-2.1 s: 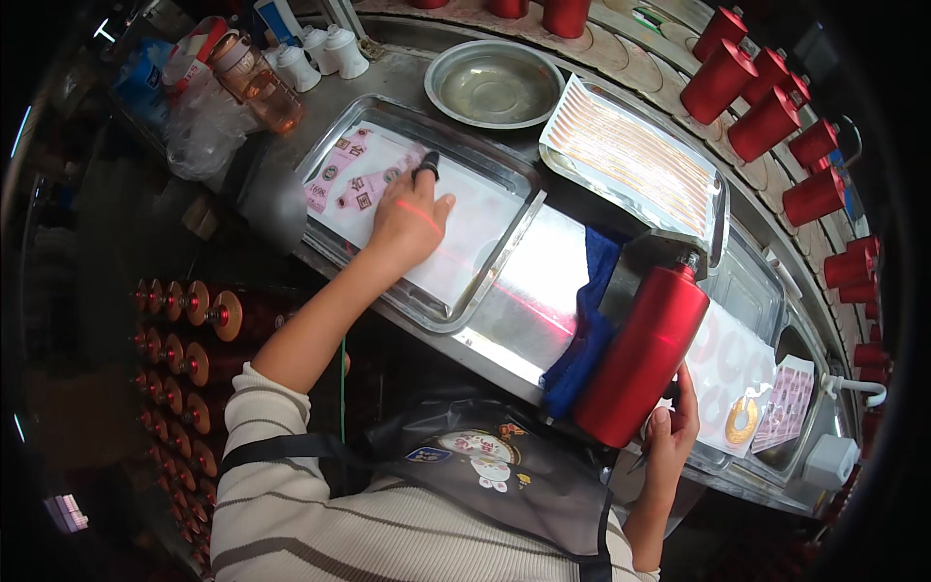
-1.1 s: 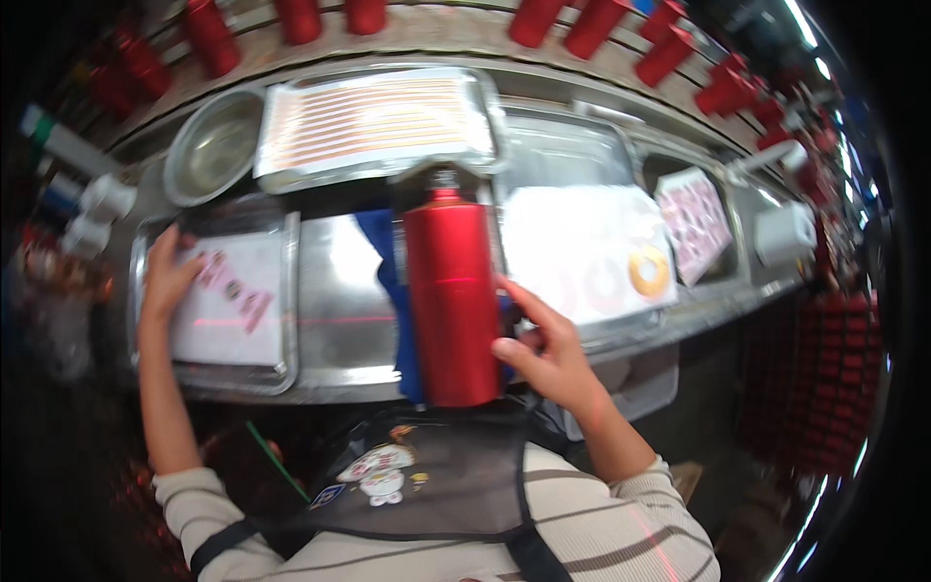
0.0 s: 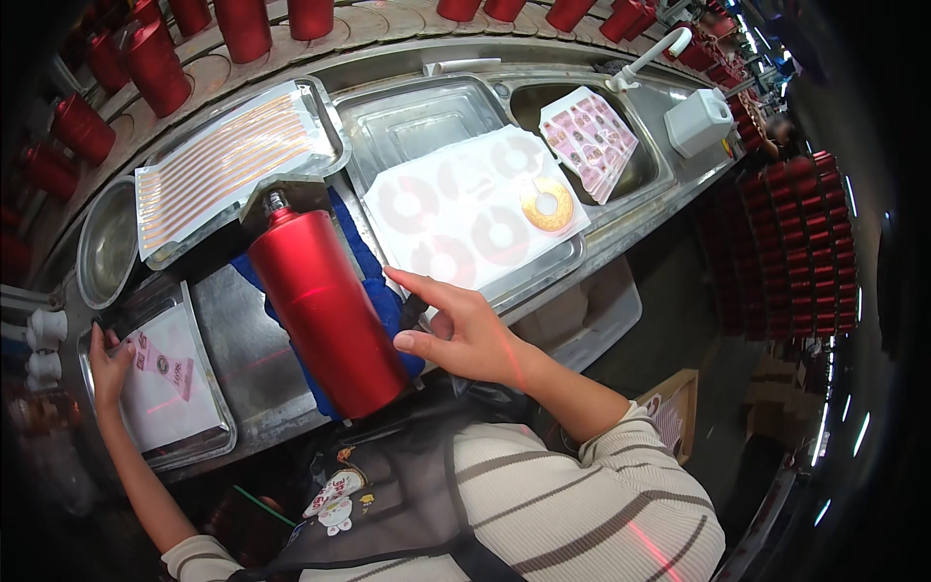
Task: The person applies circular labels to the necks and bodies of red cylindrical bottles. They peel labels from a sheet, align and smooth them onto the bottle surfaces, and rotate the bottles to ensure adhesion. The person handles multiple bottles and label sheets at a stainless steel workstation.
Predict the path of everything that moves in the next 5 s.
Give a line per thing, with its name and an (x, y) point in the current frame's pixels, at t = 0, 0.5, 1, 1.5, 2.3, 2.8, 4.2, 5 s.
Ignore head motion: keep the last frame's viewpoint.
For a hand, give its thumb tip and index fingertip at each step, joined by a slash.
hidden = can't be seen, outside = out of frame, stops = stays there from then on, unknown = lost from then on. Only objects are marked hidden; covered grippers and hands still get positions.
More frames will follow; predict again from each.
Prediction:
gold-lettered bottle label decal: (159, 362) (142, 352) (202, 345) (325, 329) (332, 313) stops
left hand: (123, 349)/(109, 327) (115, 359)/(111, 356) (226, 459)/(184, 427) (280, 247)/(271, 231) (366, 375)/(315, 305) (371, 381)/(311, 306) (366, 380)/(299, 305) (363, 369)/(295, 294)
right hand: (399, 350)/(388, 268) (417, 370)/(372, 286) (414, 368)/(367, 286) (370, 377)/(333, 326) (351, 335)/(309, 247) (355, 347)/(304, 258) (361, 341)/(314, 255) (344, 336)/(301, 246)

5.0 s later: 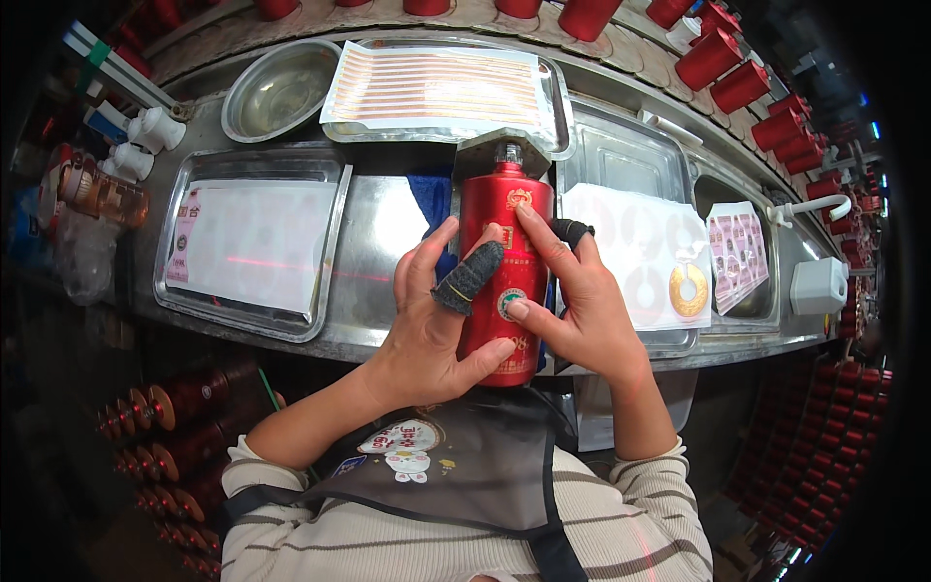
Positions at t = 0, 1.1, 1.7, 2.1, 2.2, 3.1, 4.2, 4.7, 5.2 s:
dark blue squeegee card: hidden hidden hidden hidden hidden (627, 277) (560, 202) (510, 414) (560, 364)
left hand: (508, 346)/(500, 247) (499, 354)/(486, 249) (502, 349)/(488, 245) (480, 336)/(471, 241) (482, 343)/(469, 244) (497, 371)/(453, 247) (502, 371)/(453, 247) (469, 368)/(438, 272) (500, 382)/(480, 319)
right hand: (511, 308)/(524, 210) (512, 314)/(531, 210) (515, 317)/(529, 217) (536, 327)/(545, 239) (536, 338)/(546, 248) (643, 254)/(632, 231) (543, 200)/(545, 175) (509, 416)/(503, 411) (558, 347)/(578, 330)

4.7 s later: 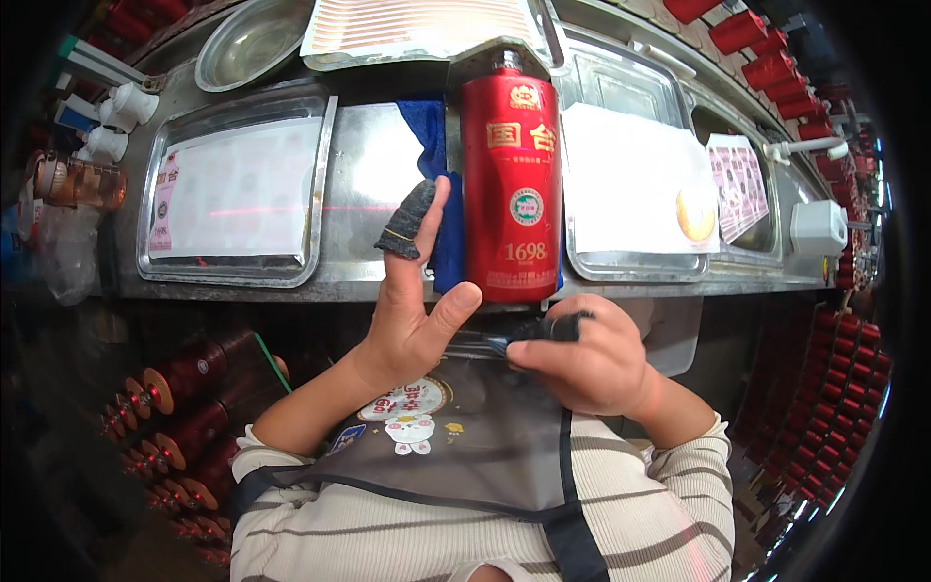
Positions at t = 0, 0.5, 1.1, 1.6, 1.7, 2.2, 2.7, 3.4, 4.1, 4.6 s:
dark blue squeegee card: (532, 338) (579, 282) (568, 228) (591, 168) (595, 155) (594, 174) (561, 128) (465, 285) (596, 242) (602, 229)
left hand: (483, 288)/(438, 187) (517, 304)/(489, 235) (510, 313)/(487, 263) (464, 183)/(449, 185) (480, 182)/(467, 173) (537, 147)/(502, 135) (520, 323)/(496, 292) (403, 317)/(384, 247) (487, 270)/(474, 226) (367, 193)/(355, 163)
right hand: (531, 342)/(526, 333) (575, 262)/(594, 243) (569, 203)/(584, 193) (592, 137)/(602, 132) (585, 128)/(597, 119) (602, 150)/(612, 142) (566, 150)/(561, 130) (480, 325)/(448, 309) (594, 231)/(607, 229) (605, 218)/(617, 210)

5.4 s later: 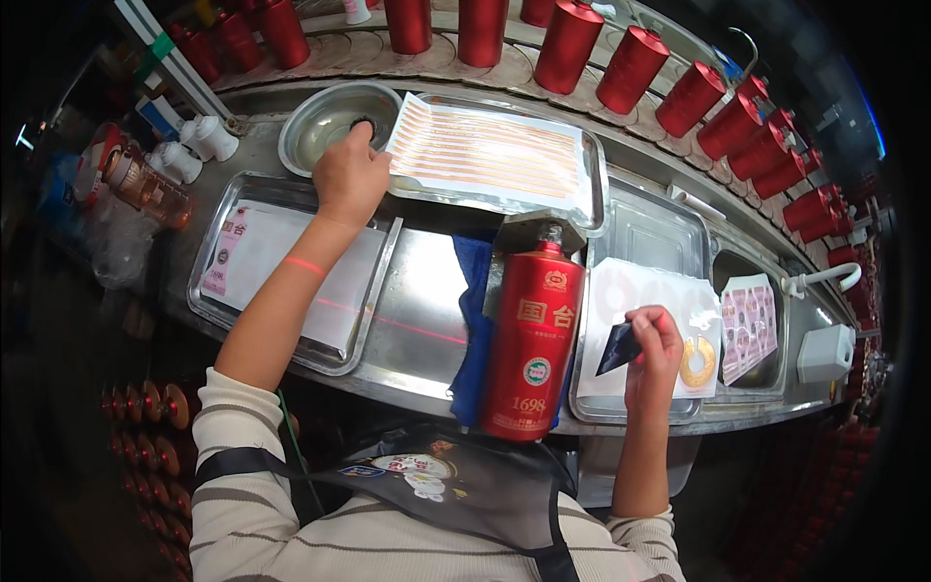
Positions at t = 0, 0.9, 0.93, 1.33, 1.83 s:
dark blue squeegee card: (620, 348) (608, 480) (600, 480) (585, 466) (583, 468)
thin gold decal strip: hidden (530, 434) (524, 433) (520, 414) (519, 417)
left hand: (385, 154)/(367, 154) (479, 425)/(474, 375) (476, 424)/(468, 375) (472, 406)/(463, 364) (468, 409)/(461, 367)
right hand: (638, 319)/(632, 319) (583, 440)/(594, 440) (578, 437)/(589, 438) (567, 414)/(573, 421) (567, 418)/(572, 423)

